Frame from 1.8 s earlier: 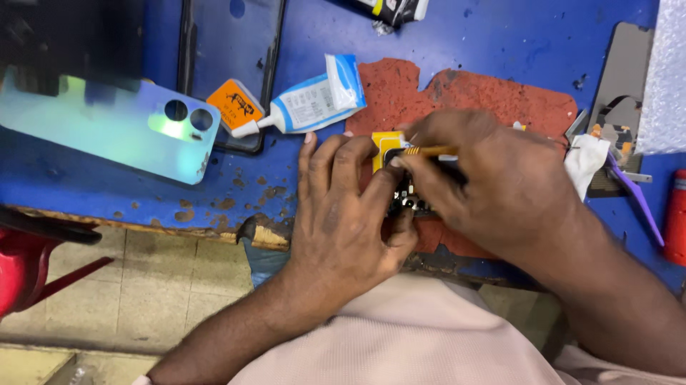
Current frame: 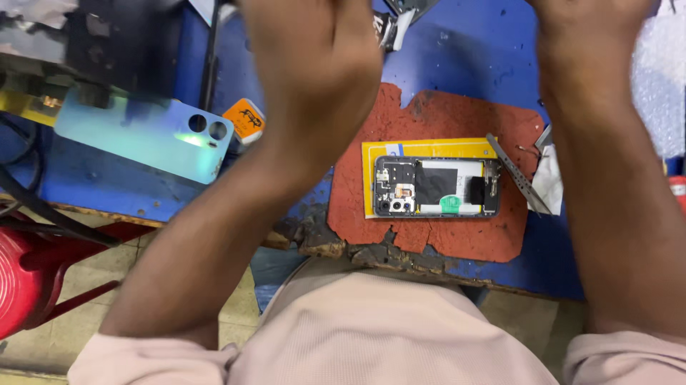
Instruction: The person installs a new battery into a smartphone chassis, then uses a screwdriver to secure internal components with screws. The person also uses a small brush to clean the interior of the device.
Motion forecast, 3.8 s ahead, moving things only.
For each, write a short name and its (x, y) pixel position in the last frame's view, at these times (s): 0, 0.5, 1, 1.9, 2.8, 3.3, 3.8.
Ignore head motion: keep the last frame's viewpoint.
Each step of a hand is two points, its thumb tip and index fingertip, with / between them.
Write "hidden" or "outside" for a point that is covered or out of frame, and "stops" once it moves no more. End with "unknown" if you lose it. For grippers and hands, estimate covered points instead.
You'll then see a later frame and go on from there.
gold precision screwdriver: hidden hidden hidden (599, 124) (507, 169) (460, 163) (490, 162)
left hand: outside/(343, 21) outside outside (490, 127)/(480, 115) (453, 20)/(440, 50) (455, 16)/(441, 51) (458, 17)/(449, 38)

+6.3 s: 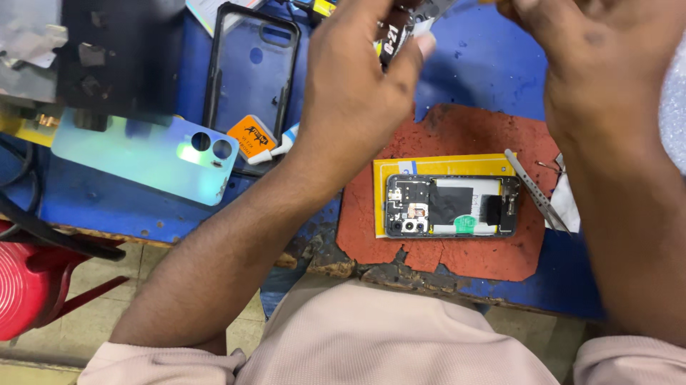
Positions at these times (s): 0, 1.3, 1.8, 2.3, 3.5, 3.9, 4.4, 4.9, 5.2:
gold precision screwdriver: hidden (599, 135) (606, 139) (480, 217) hidden (475, 204) (591, 164) (576, 170) (521, 237)
left hand: (434, 37)/(425, 3) (485, 142)/(481, 132) (458, 103)/(470, 92) (455, 82)/(455, 79) (467, 120)/(446, 106) (470, 126)/(454, 112) (483, 154)/(451, 131) (464, 172)/(474, 134) (409, 137)/(485, 85)
right hand: (537, 7)/(545, 3) (565, 143)/(620, 121) (570, 151)/(625, 131) (465, 220)/(496, 217) (443, 220)/(457, 212) (456, 210)/(479, 190) (546, 154)/(567, 154) (535, 164)/(600, 155) (492, 235)/(533, 234)

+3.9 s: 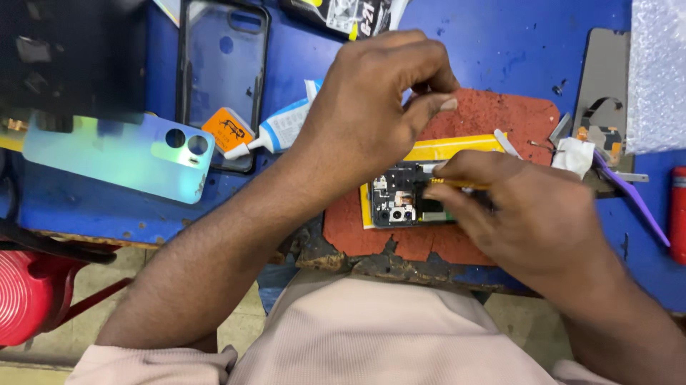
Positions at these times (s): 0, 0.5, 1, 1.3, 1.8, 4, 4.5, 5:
gold precision screwdriver: (461, 184) (575, 137) (560, 143) (506, 214) (445, 236) hidden hidden hidden
left hand: (453, 103)/(435, 89) (467, 131)/(434, 109) (448, 152)/(456, 111) (390, 117)/(465, 57) (379, 89)/(428, 56) outside outside outside
right hand: (443, 191)/(464, 169) (530, 129)/(551, 127) (519, 139)/(584, 126) (477, 214)/(519, 211) (431, 243)/(464, 246) unknown

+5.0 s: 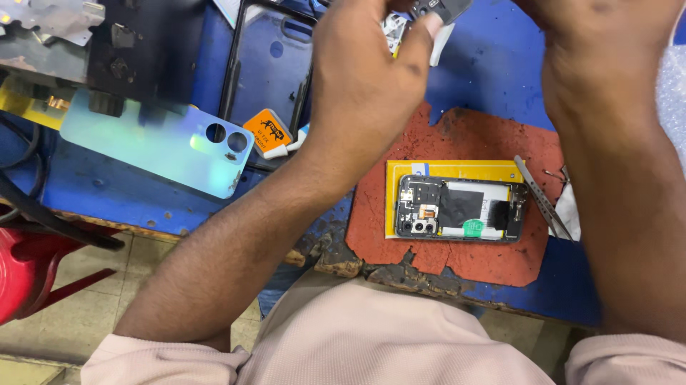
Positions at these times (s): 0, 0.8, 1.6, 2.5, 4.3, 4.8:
gold precision screwdriver: hidden (624, 64) (518, 229) (484, 233) hidden hidden
left hand: (439, 15)/(429, 1) (496, 94)/(481, 81) (497, 80)/(480, 75) (473, 53)/(455, 83) outside/(358, 46) outside/(358, 34)

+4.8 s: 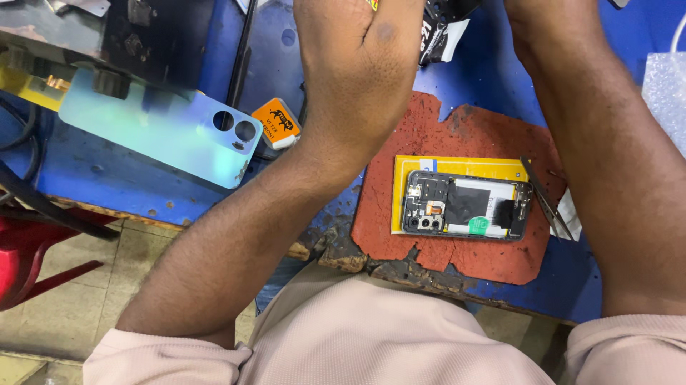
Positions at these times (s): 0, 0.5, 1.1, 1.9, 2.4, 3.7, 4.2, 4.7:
gold precision screwdriver: hidden hidden (647, 92) (650, 105) (650, 106) (483, 261) (453, 258) (447, 251)
left hand: outside/(388, 33) (440, 3)/(422, 26) (531, 121)/(515, 106) (528, 122)/(517, 113) (525, 122)/(514, 114) (493, 92)/(479, 86) (489, 90)/(472, 92) unknown

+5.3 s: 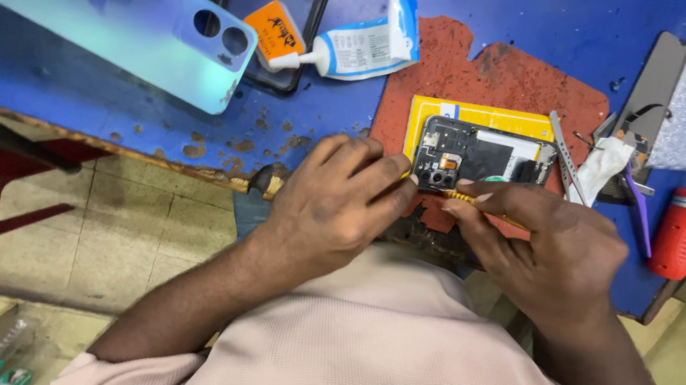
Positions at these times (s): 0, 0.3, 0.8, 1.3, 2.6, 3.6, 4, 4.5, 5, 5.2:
gold precision screwdriver: (477, 203) (463, 198) (498, 207) (505, 209) (458, 189) (457, 189) (457, 189) hidden hidden hidden
left hand: (394, 210)/(406, 183) (395, 209)/(407, 182) (415, 196)/(412, 180) (412, 192)/(406, 179) (416, 199)/(446, 111) (422, 195)/(450, 106) (425, 198)/(453, 108) (416, 172)/(429, 117) (381, 156)/(410, 143) (390, 147)/(411, 131)
right hand: (451, 209)/(488, 203) (451, 209)/(485, 205) (462, 208)/(509, 190) (475, 202)/(550, 204) (451, 202)/(486, 199) (441, 207)/(477, 194) (447, 198)/(481, 200) outside outside outside

